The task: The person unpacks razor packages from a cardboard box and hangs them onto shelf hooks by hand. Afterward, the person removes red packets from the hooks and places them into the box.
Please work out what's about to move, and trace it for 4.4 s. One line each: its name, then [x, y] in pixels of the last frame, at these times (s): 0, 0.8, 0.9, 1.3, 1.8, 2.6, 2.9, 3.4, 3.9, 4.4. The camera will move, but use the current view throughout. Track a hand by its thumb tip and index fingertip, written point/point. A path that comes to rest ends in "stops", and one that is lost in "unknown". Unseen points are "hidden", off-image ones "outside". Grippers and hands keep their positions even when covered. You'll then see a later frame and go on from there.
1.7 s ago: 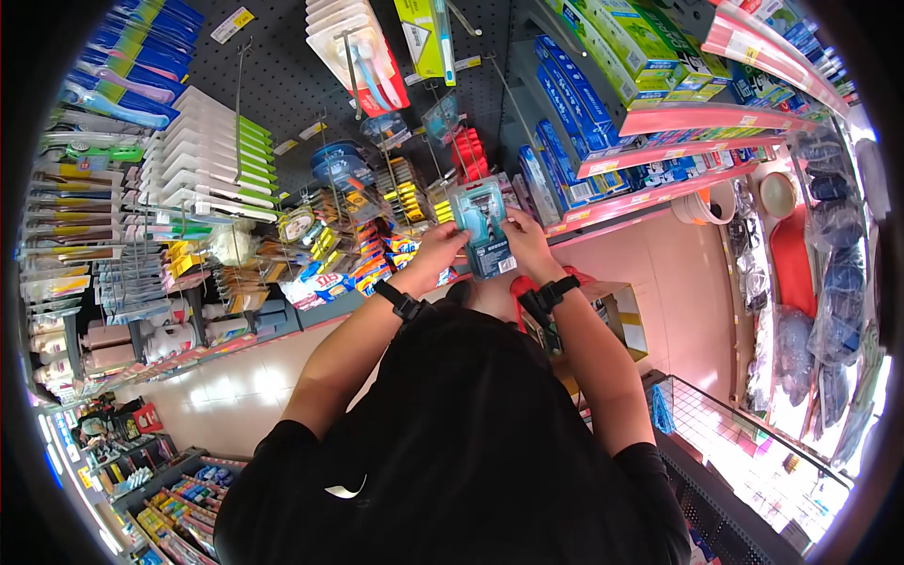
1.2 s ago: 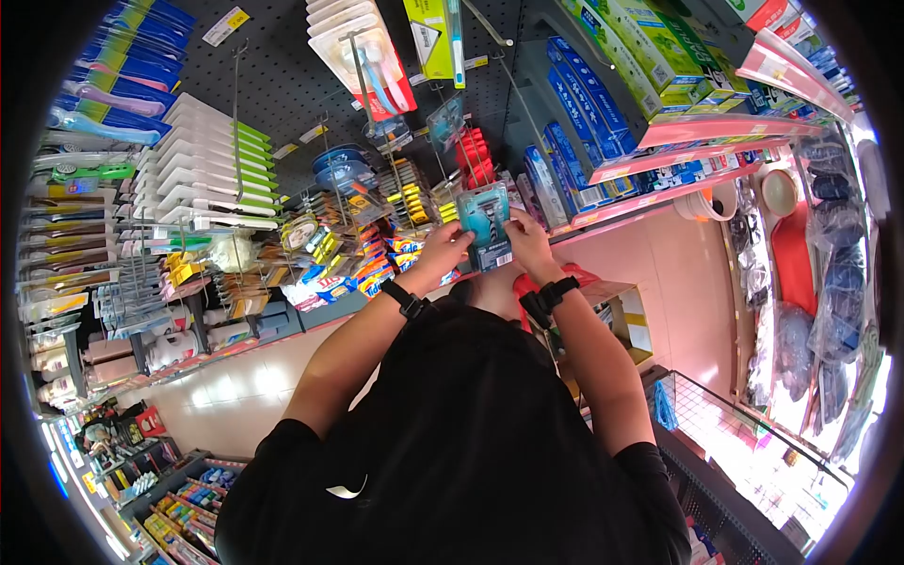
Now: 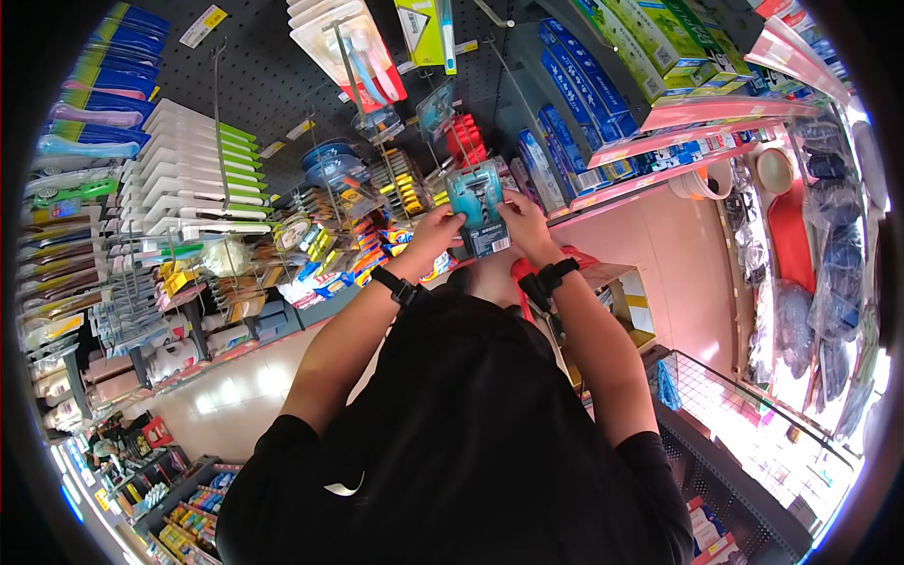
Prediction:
teal razor package: [479, 209] [472, 191] [471, 189] [466, 180] [457, 162] [447, 143] [448, 137] [445, 119] stops
left hand: [463, 214]/[467, 213] [456, 197]/[459, 199] [456, 195]/[458, 197] [451, 184]/[454, 190] [445, 185]/[443, 184] [449, 191]/[430, 171] [446, 203]/[434, 186] [468, 276]/[472, 277] [533, 330]/[532, 328] [559, 340]/[558, 331]
right hand: [500, 207]/[498, 194] [493, 189]/[490, 182] [492, 186]/[489, 178] [487, 177]/[486, 169] [475, 162]/[478, 153] [467, 139]/[466, 132] [467, 140]/[476, 132] [523, 267]/[519, 266] [574, 347]/[570, 347] [573, 325]/[576, 324]

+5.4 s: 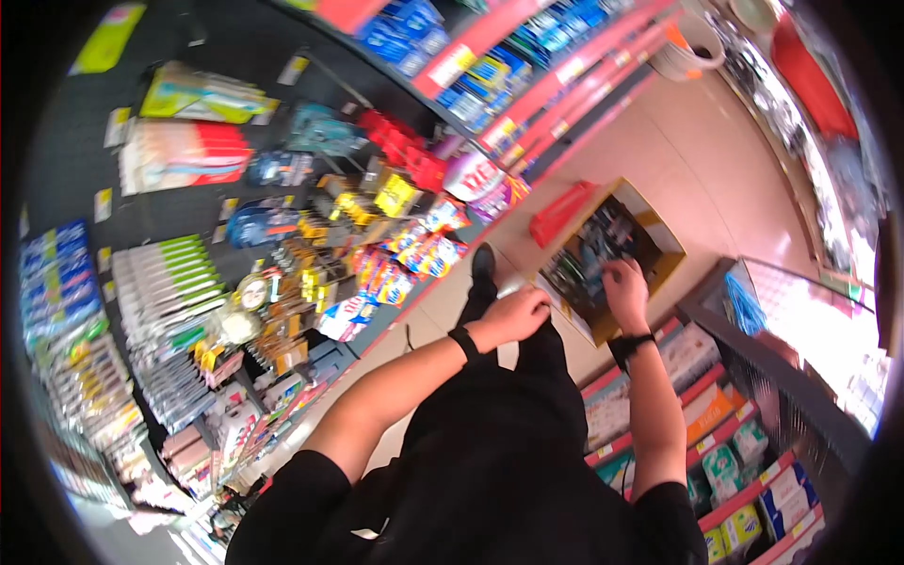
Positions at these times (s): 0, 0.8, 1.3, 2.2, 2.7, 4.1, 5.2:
teal razor package: [599, 264] [453, 282] [418, 294] [378, 212] [383, 201] [325, 135] [325, 135]
left hand: [546, 309]/[544, 303] [460, 315]/[469, 287] [421, 340]/[418, 305] [374, 240]/[371, 224] [362, 218]/[373, 216] [368, 214]/[373, 202] [537, 291]/[542, 276]
right hand: [611, 272]/[609, 268] [490, 366]/[480, 349] [459, 320]/[457, 282] [404, 224]/[403, 197] [408, 213]/[409, 185] [410, 190]/[420, 181] [574, 297]/[574, 295]

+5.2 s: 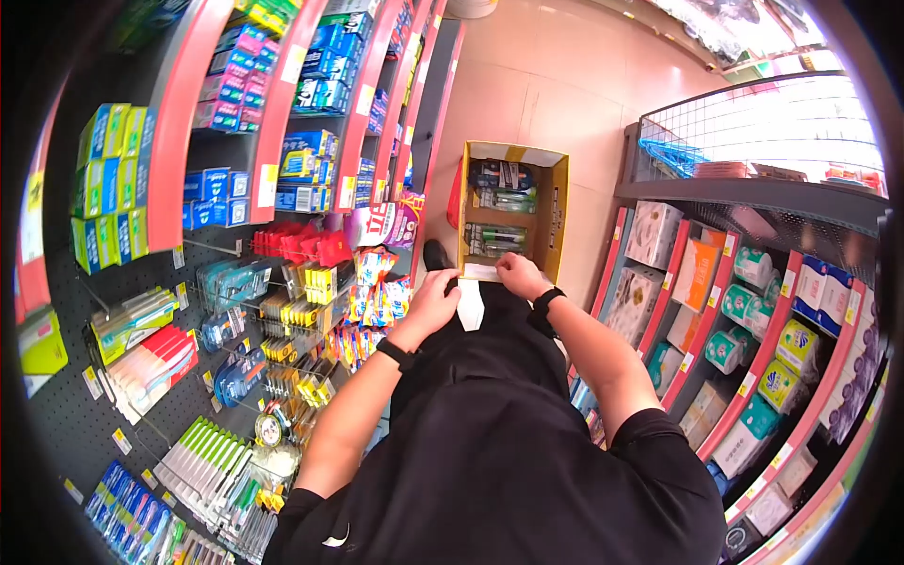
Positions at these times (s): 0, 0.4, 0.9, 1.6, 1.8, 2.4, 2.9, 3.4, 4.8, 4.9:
rounded blue razor package with white label: [500, 175] [500, 175] [500, 174] [498, 194] [511, 207] [431, 264] [369, 351] [377, 360] [359, 396] [357, 400]
left hand: [458, 290]/[456, 274] [479, 278]/[465, 247] [484, 277]/[465, 241] [484, 276]/[469, 244] [471, 267]/[459, 244] [437, 295]/[443, 276] [386, 358]/[388, 349] [389, 368]/[385, 350] [393, 388]/[385, 371] [393, 393]/[385, 376]
right hand: [500, 267]/[500, 264] [499, 227]/[503, 220] [513, 189]/[526, 184] [501, 196]/[502, 195] [528, 220]/[530, 213] [480, 294]/[461, 270] [439, 335]/[424, 326] [442, 343]/[431, 334] [436, 369]/[420, 355] [434, 371]/[418, 358]

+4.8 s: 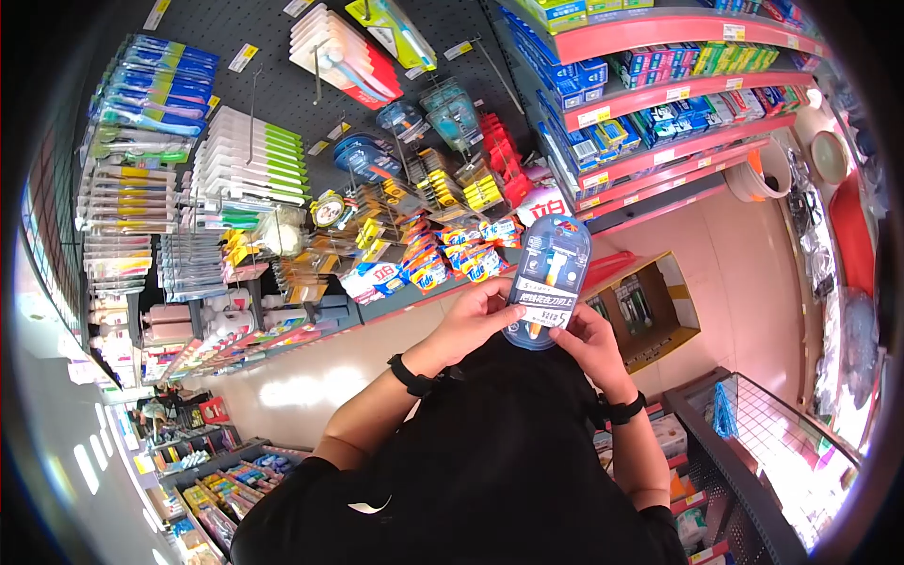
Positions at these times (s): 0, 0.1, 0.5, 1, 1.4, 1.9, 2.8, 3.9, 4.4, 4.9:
rounded blue razor package with white label: [547, 282] [541, 283] [524, 277] [467, 244] [421, 223] [429, 216] [416, 151] [406, 133] stops
left hand: [524, 308]/[529, 293] [519, 310]/[524, 295] [498, 298]/[507, 284] [449, 274]/[453, 264] [414, 251]/[414, 244] [412, 237]/[416, 231] [404, 184]/[409, 173] [513, 273]/[520, 278] [576, 325]/[575, 317] [589, 329]/[587, 319]
right hand: [554, 333]/[553, 313] [550, 333]/[548, 314] [536, 325]/[533, 306] [491, 284]/[490, 274] [446, 249]/[454, 232] [454, 242]/[468, 227] [436, 162]/[449, 155] [564, 340]/[566, 335] [612, 332]/[613, 330] [603, 320]/[605, 320]

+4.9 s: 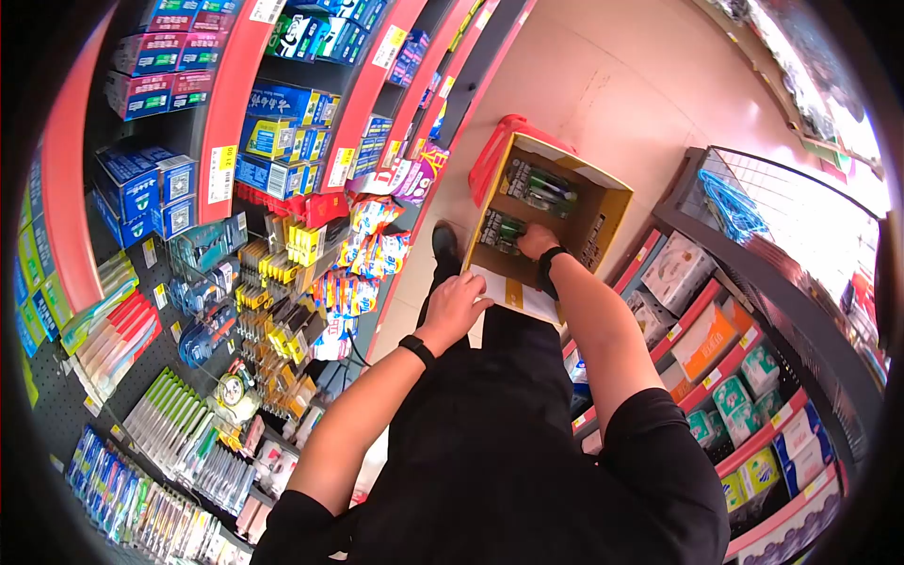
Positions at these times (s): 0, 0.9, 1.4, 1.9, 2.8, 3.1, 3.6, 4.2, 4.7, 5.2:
green Gillette Vector razor package: [504, 233] [510, 237] [512, 237] [507, 230] [376, 382] [337, 404] [295, 424] [272, 435] [274, 440] [282, 432]
left hand: [489, 300]/[479, 294] [487, 302]/[478, 293] [484, 303]/[476, 296] [484, 302]/[475, 297] [392, 426]/[387, 396] [359, 440]/[347, 414] [313, 451]/[299, 430] [285, 454]/[276, 434] [284, 459]/[274, 442] [294, 451]/[282, 429]
right hand: [517, 239]/[521, 232] [521, 253]/[531, 232] [525, 241]/[527, 225] [506, 251]/[518, 226] [416, 420]/[392, 360] [376, 436]/[345, 397] [324, 449]/[303, 421] [290, 455]/[276, 431] [288, 456]/[279, 436] [299, 452]/[290, 432]

